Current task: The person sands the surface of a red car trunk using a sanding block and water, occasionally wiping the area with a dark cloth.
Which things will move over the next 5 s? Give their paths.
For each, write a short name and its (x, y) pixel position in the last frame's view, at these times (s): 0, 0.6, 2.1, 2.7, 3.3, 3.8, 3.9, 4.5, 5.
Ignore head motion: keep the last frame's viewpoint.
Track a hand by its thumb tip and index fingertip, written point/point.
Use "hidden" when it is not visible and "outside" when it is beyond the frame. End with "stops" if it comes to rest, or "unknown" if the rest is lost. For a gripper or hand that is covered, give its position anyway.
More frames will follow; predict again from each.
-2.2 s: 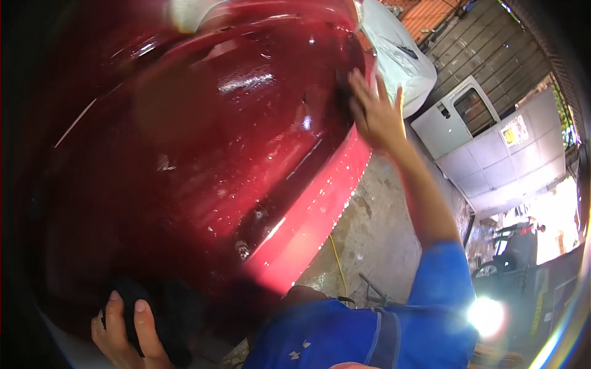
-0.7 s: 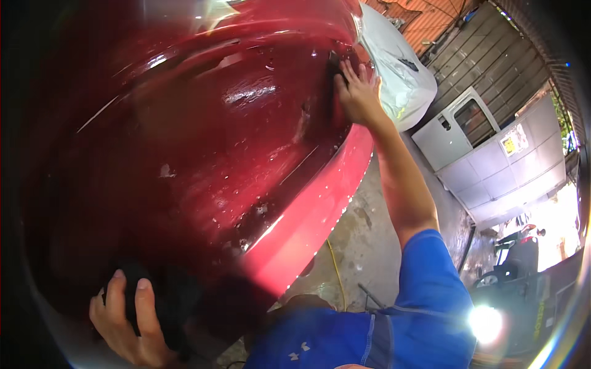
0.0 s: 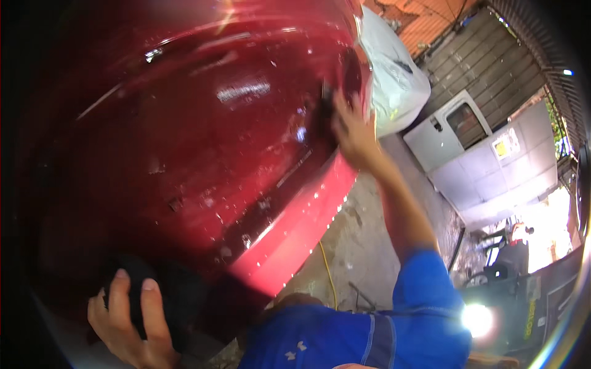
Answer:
dark cloth: (159, 297) (176, 306) (176, 303) (175, 300) (172, 295) (177, 296) (170, 296) stops
sanding block with dark sandpaper: (329, 98) (341, 74) (324, 105) (340, 85) (301, 85) (344, 75) (292, 85) (306, 82) (344, 69)
left hand: (185, 312)/(137, 283) (182, 312)/(138, 283) (166, 298)/(130, 279) (167, 300)/(129, 282) (167, 302)/(129, 285) (164, 302)/(130, 283) (163, 302)/(127, 284) (161, 300)/(124, 282) (161, 299)/(125, 280)
right hand: (333, 120)/(335, 94) (329, 108)/(336, 84) (327, 119)/(321, 99) (338, 85)/(337, 65) (306, 102)/(294, 80) (327, 91)/(318, 73) (301, 102)/(290, 83) (308, 93)/(300, 77) (336, 78)/(327, 67)

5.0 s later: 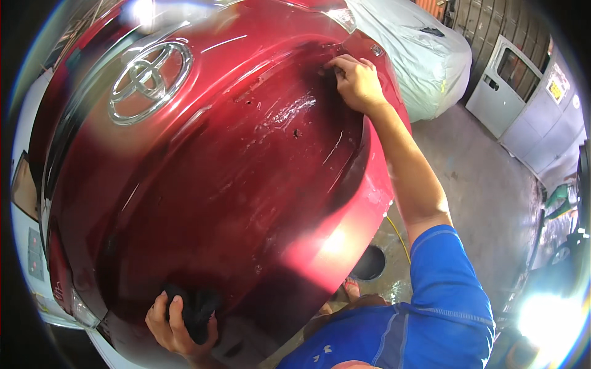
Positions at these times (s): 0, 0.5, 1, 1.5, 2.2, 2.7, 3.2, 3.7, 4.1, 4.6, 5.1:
dark cloth: (194, 308) (196, 310) (197, 313) (192, 303) (199, 297) (189, 274) stops
sanding block with dark sandpaper: (330, 72) (325, 77) (219, 163) (294, 210) (312, 138) (359, 186) (322, 213) (301, 211) (362, 96) (320, 127) (333, 184)
left hand: (203, 313)/(173, 300) (207, 312)/(174, 299) (212, 315)/(181, 303) (207, 300)/(177, 288) (217, 293)/(185, 279) (239, 233)/(236, 190) (297, 202)/(297, 193) (297, 204)/(306, 201) (299, 191)/(286, 166) (310, 200)/(288, 163) (316, 171)/(311, 163)
right hand: (326, 84)/(312, 78) (323, 89)/(313, 83) (262, 154)/(240, 142) (325, 209)/(311, 189) (324, 160)/(321, 130) (364, 191)/(353, 179) (337, 242)/(338, 200) (318, 239)/(297, 225) (368, 125)/(355, 90) (325, 151)/(311, 122) (353, 167)/(322, 160)

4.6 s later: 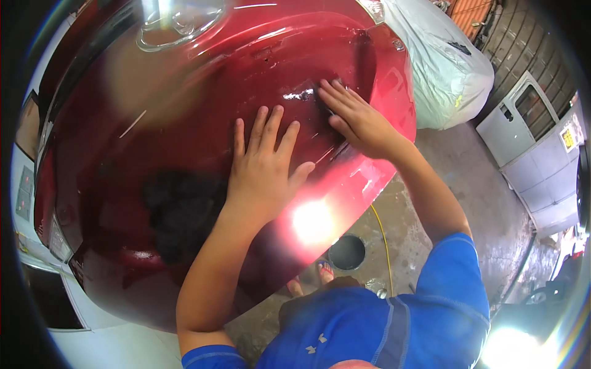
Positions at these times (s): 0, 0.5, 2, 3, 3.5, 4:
dark cloth: (183, 210) (183, 210) (183, 210) (183, 210) (183, 210) (199, 198)
sanding block with dark sandpaper: (332, 97) (333, 148) (386, 206) (335, 179) (341, 105) (332, 73)
left hand: (308, 162)/(294, 122) (320, 131)/(317, 124) (378, 183)/(381, 175) (339, 152)/(343, 164) (238, 184)/(228, 166) (213, 221)/(182, 198)
right hand: (333, 120)/(325, 91) (356, 134)/(327, 124) (401, 209)/(405, 189) (347, 199)/(343, 183) (340, 119)/(324, 96) (335, 103)/(318, 77)

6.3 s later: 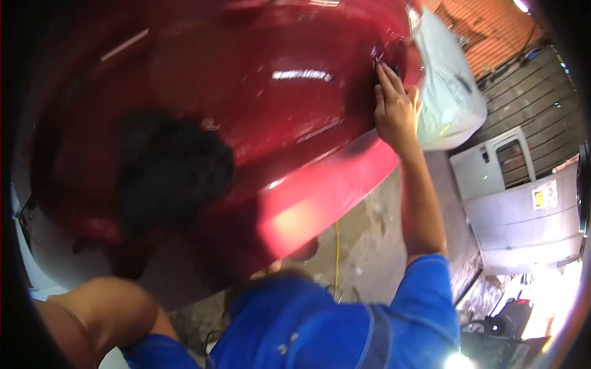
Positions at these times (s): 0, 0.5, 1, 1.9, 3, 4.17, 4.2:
sanding block with dark sandpaper: (386, 74) (387, 94) (369, 115) (434, 87) (349, 222) (338, 156) (327, 151)
right hand: (372, 95)/(371, 72) (373, 125)/(366, 100) (355, 144)/(346, 120) (440, 103)/(433, 83) (341, 254)/(367, 222) (365, 135)/(364, 124) (358, 137)/(355, 127)

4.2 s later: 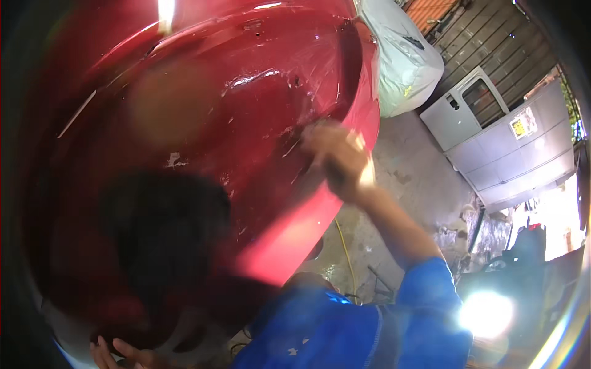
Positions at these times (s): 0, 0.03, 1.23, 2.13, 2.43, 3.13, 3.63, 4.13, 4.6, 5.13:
sanding block with dark sandpaper: (319, 148) (307, 146) (297, 236) (411, 324) (430, 335) (416, 303) (389, 298) (399, 286) (394, 277) (408, 280)
left hand: (109, 342)/(97, 339) (113, 344)/(98, 341) (246, 329)/(220, 302) (409, 317)/(412, 310) (432, 325)/(434, 322) (422, 293)/(421, 295) (401, 295)/(400, 292) (411, 287)/(408, 285) (406, 280)/(403, 279) (420, 285)/(417, 284)
right hand: (339, 119)/(336, 109) (333, 123)/(328, 115) (300, 252)/(295, 232) (421, 326)/(417, 319) (437, 335)/(434, 330) (415, 318)/(412, 316) (419, 318)/(416, 319) (469, 356)/(466, 352) (498, 345)/(499, 341) (507, 295)/(502, 293)

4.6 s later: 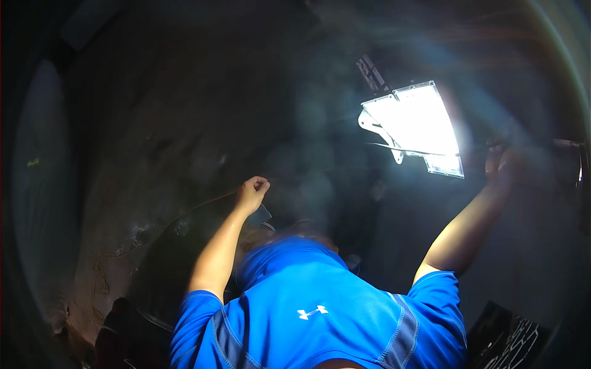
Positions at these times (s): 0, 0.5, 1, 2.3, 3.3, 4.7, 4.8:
sanding block with dark sandpaper: (260, 214) (268, 202) (272, 197) (302, 171) (260, 145) (263, 142) (264, 141)
LED work light on stand: (416, 125) (416, 125) (416, 125) (389, 128) (375, 98) (485, 82) (477, 84)
left hand: (269, 184)/(266, 183) (283, 171)/(281, 169) (292, 165)/(287, 160) (311, 139)/(291, 136) (283, 118)/(281, 118) (270, 118)/(265, 119) (271, 117)/(265, 118)
right hand: (515, 144)/(512, 130) (440, 14)/(418, 11) (446, 96)/(442, 86) (400, 112)/(400, 105) (300, 131)/(306, 122) (312, 125)/(314, 106) (315, 125)/(317, 107)

